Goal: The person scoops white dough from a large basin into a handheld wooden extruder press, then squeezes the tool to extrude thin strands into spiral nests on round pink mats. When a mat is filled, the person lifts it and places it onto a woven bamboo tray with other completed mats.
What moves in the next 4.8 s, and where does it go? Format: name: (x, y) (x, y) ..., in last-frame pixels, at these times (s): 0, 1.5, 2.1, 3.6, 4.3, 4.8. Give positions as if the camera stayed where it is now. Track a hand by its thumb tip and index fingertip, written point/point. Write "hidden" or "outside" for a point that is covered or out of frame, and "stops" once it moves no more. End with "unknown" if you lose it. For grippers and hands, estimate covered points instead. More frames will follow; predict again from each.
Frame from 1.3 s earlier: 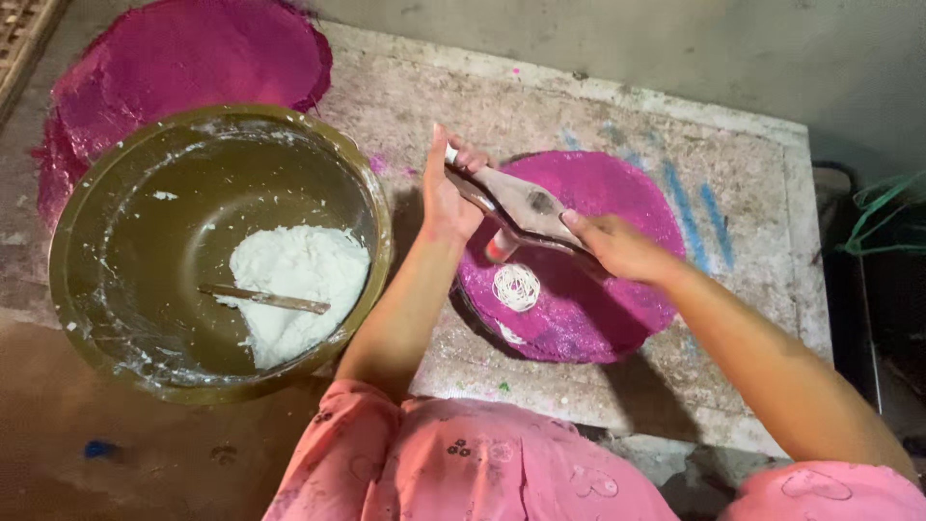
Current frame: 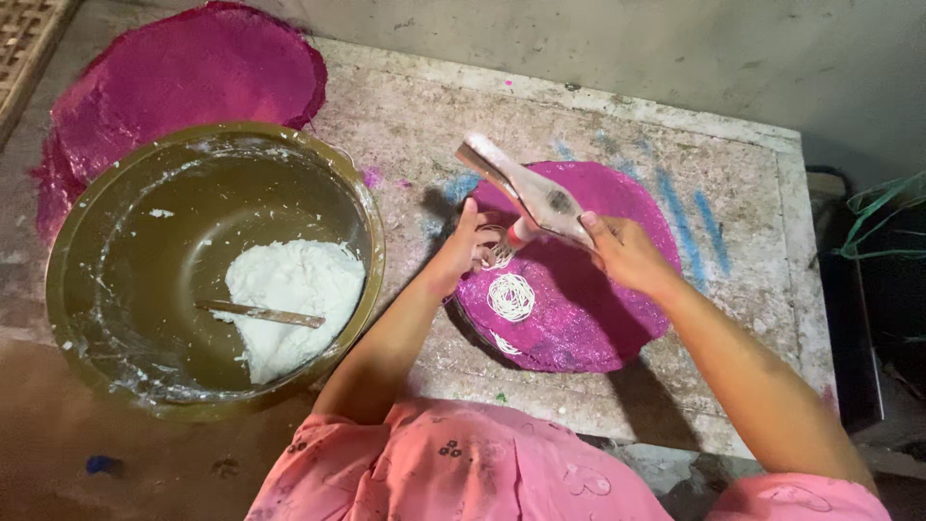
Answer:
wooden extruder press: (538, 205) (359, 457) (229, 307) (220, 289) (197, 293) (194, 280)
flat wooden spatula: (260, 313) (260, 313) (260, 313) (242, 272) (181, 305) (164, 305)
left hand: (469, 201)/(494, 217) (351, 430)/(370, 403) (261, 348)/(272, 338) (241, 303)/(207, 274) (210, 302)/(200, 272) (227, 298)/(212, 270)
right hand: (588, 216)/(589, 252) (410, 433)/(440, 395) (272, 222)/(220, 203) (276, 281)/(267, 270) (242, 298)/(219, 293) (218, 290)/(199, 283)

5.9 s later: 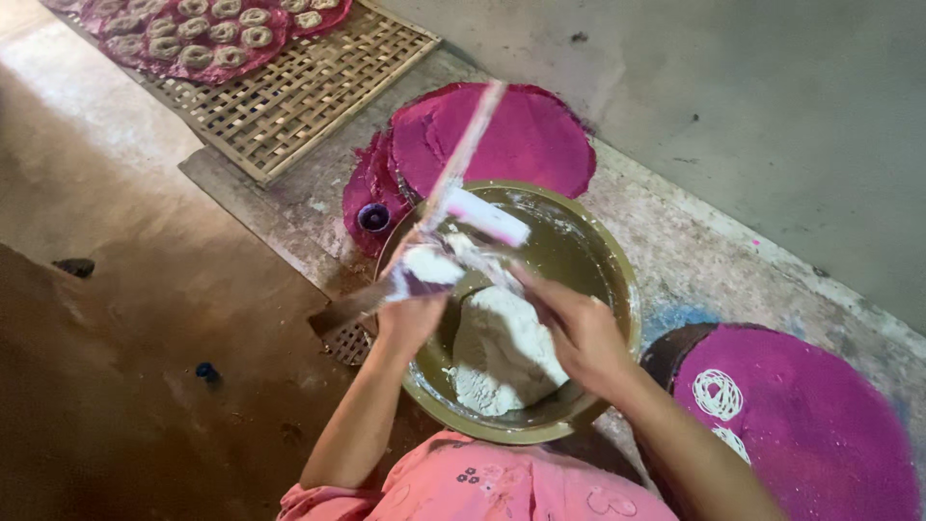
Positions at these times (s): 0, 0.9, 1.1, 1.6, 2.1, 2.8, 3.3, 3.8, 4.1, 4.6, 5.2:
wooden extruder press: (430, 253) (424, 234) (542, 308) (517, 409) (767, 398) outside (819, 488) (786, 426) (773, 420) (786, 411) (783, 403)
flat wooden spatula: (495, 271) (492, 347) stops
round pink mat on tray: (793, 431) (793, 431) (793, 431) (793, 431) (793, 431) (744, 437) (798, 442) stops
left hand: (453, 270)/(439, 245) (433, 278)/(435, 259) (508, 363)/(527, 335) (541, 418)/(545, 385) (719, 384)/(721, 348) (634, 375)/(644, 368) (703, 383)/(696, 356) (714, 297)/(737, 317) (700, 302)/(718, 321) (714, 296)/(731, 313) (681, 367)/(685, 362)
right hand: (543, 316)/(518, 280) (526, 344)/(510, 316) (599, 278)/(582, 225) (565, 430)/(564, 421) outside/(734, 440) outside outside (850, 491)/outside (833, 478)/outside (834, 466)/(819, 519) (834, 462)/(801, 476)

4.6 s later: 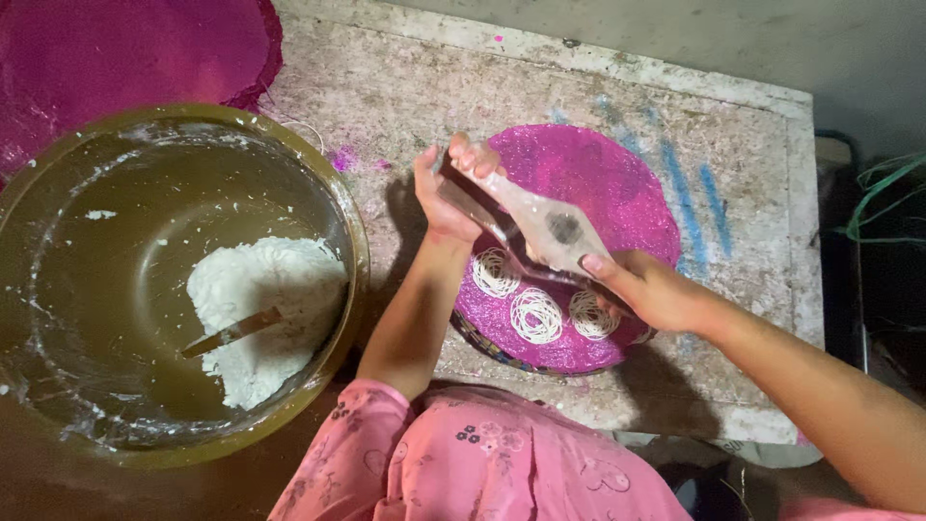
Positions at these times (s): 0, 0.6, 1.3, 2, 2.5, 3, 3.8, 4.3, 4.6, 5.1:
wooden extruder press: (538, 232) (550, 215) (524, 177) (528, 176) (543, 167) (571, 148) (586, 227) (595, 216) (597, 212) (619, 188)
left hand: (430, 146)/(453, 157) (469, 220)/(481, 209) (398, 84)/(430, 108) (410, 97)/(437, 116) (462, 141)/(487, 170) (457, 173)/(446, 148) (476, 137)/(507, 165) (494, 127)/(522, 156) (529, 157)/(564, 171) (531, 222)/(525, 192)
right hand: (590, 261)/(601, 305) (596, 252)/(587, 271) (582, 197)/(581, 242) (579, 191)/(587, 231) (594, 185)/(595, 225) (618, 182)/(603, 216) (637, 249)/(641, 291) (647, 239)/(647, 265) (649, 242)/(653, 272) (661, 227)/(658, 251)

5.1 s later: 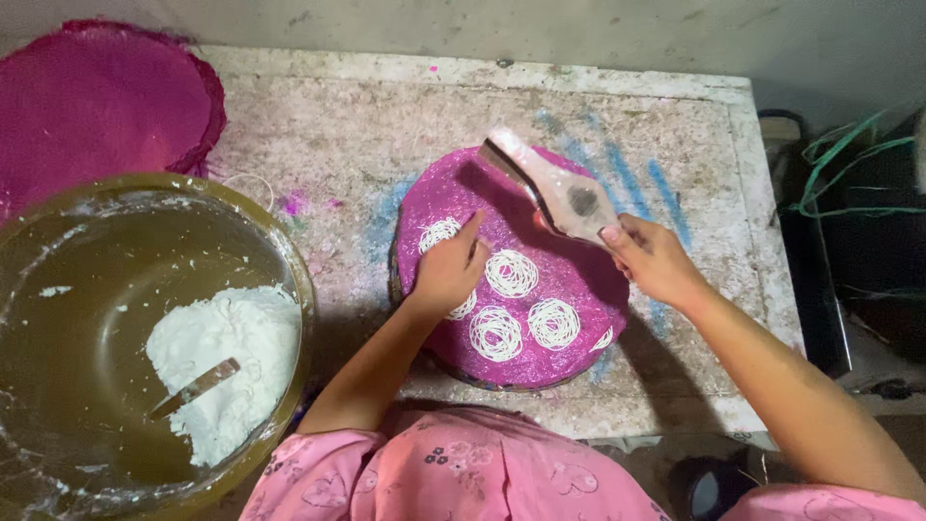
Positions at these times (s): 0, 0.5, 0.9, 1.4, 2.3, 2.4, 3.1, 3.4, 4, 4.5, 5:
wooden extruder press: (561, 197) (499, 186) (503, 177) (514, 172) (581, 162) (596, 168) (671, 260) (648, 276) outside (145, 445) (133, 363)
left hand: (485, 240)/(479, 211) (403, 119)/(422, 145) (422, 121)/(429, 142) (417, 119)/(441, 126) (475, 209)/(492, 179) (477, 214)/(492, 188) (470, 211)/(493, 190) (476, 220)/(481, 141) (298, 497)/(325, 472) (121, 486)/(161, 448) (154, 430)/(167, 415)
right hand: (605, 230)/(610, 253) (549, 206)/(558, 219) (549, 193)/(558, 200) (563, 188)/(577, 211) (625, 212)/(595, 221) (639, 232)/(601, 234) (699, 335)/(641, 326) (652, 355)/(618, 327) outside/(349, 499) (252, 366)/(218, 360) (132, 403)/(12, 481)

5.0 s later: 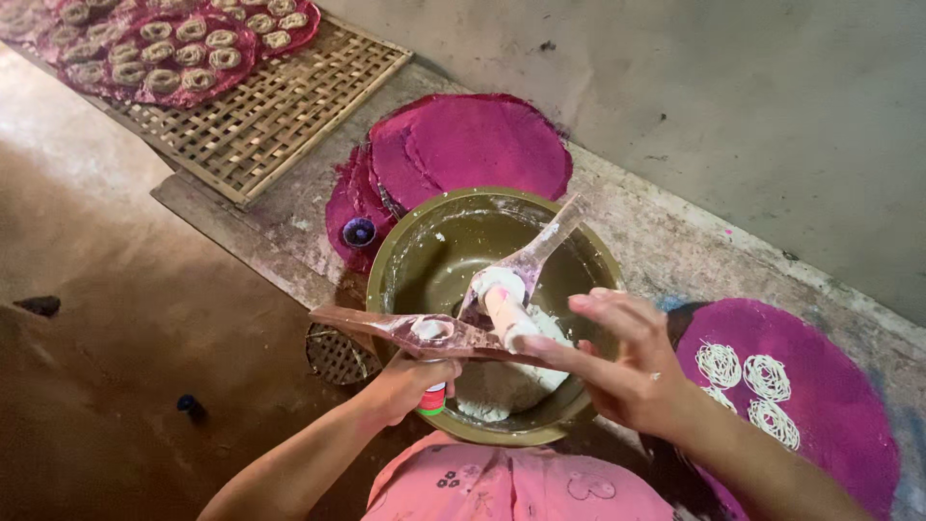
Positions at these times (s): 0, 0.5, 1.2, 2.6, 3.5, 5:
wooden extruder press: (470, 311) (396, 297) (408, 302) (463, 300) (433, 279) (379, 230)
flat wooden spatula: (481, 354) (473, 353) (488, 349) (483, 312) (482, 269) (479, 351)
left hand: (454, 367)/(462, 362) (421, 331)/(409, 304) (434, 321)/(408, 288) (476, 327)/(476, 290) (444, 293)/(416, 237) (401, 264)/(387, 241)
right hand: (588, 341)/(539, 345) (519, 360)/(508, 333) (513, 368)/(518, 369) (509, 337)/(500, 317) (585, 290)/(572, 277) (522, 364)/(500, 343)

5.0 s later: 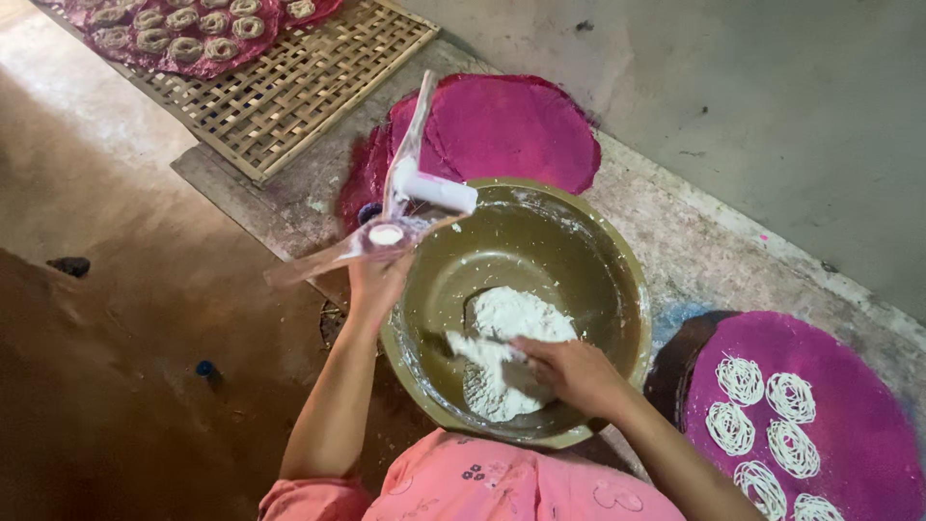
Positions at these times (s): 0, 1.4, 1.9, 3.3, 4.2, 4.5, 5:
wooden extruder press: (394, 217) (649, 368) outside (797, 447) (780, 418) (773, 410) (799, 405)
flat wooden spatula: (489, 349) hidden (542, 349) stops
round pink mat on tray: (803, 427) (803, 427) (762, 434) (819, 445) stops
left hand: (414, 254)/(401, 229) (600, 365)/(603, 312) (673, 330)/(682, 334) (724, 327)/(748, 331) (704, 310)/(723, 320) (684, 337)/(703, 354) (674, 403)/(679, 366)
right hand: (532, 365)/(510, 341) (667, 518)/(623, 448) outside (867, 505)/outside (835, 469)/(818, 511) (838, 463)/(807, 488) (866, 464)/(811, 484)

